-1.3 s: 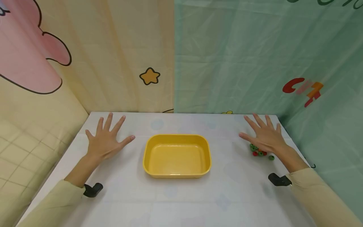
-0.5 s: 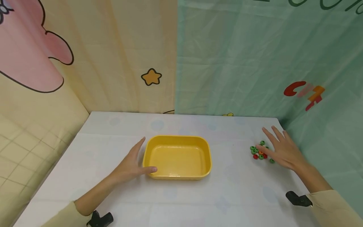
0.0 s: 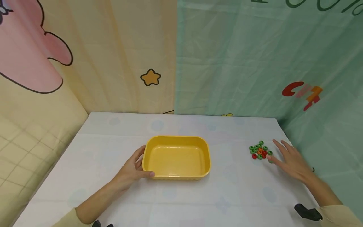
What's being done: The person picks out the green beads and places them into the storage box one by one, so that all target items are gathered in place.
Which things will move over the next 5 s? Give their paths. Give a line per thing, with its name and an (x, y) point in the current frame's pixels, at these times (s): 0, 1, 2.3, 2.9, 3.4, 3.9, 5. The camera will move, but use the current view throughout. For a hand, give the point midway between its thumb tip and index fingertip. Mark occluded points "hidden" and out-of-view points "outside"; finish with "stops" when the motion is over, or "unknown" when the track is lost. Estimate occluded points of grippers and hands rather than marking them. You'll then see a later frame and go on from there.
green bead: (271, 161) (271, 161) (260, 148) (246, 142) (233, 136) (216, 132) (191, 133)
right hand: (271, 149) (272, 162) (262, 150) (246, 144) (232, 137) (215, 135) (189, 136)

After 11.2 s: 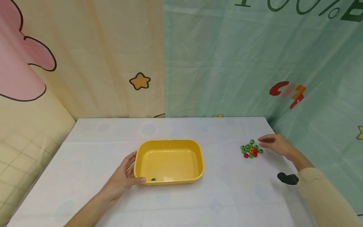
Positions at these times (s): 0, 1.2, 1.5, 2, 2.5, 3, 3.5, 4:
green bead: (260, 151) (261, 149) (262, 145) (256, 137) (244, 134) (230, 129) (210, 127) (194, 130)
right hand: (259, 142) (260, 151) (261, 147) (255, 139) (242, 136) (229, 132) (208, 130) (192, 133)

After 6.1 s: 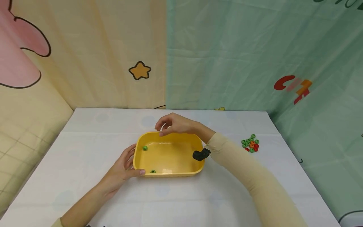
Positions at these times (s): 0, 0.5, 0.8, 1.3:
right hand: (156, 133) (167, 133) (176, 131) (191, 129)

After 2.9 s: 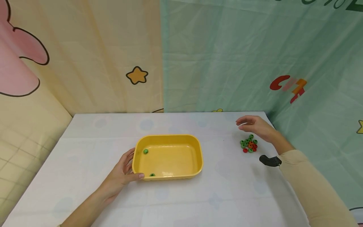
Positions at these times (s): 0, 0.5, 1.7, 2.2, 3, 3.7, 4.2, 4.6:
green bead: (255, 141) (255, 141) (257, 140) (251, 133) (226, 131) (205, 130) (192, 130) (180, 131)
right hand: (238, 125) (252, 130) (255, 142) (249, 136) (224, 133) (204, 133) (191, 133) (179, 134)

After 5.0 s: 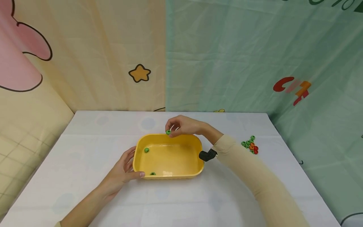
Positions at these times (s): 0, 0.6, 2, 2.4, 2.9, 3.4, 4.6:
green bead: (168, 132) (155, 134) (165, 146) stops
right hand: (166, 135) (152, 137) (171, 133) (182, 132) (195, 130) (206, 128) (245, 127)

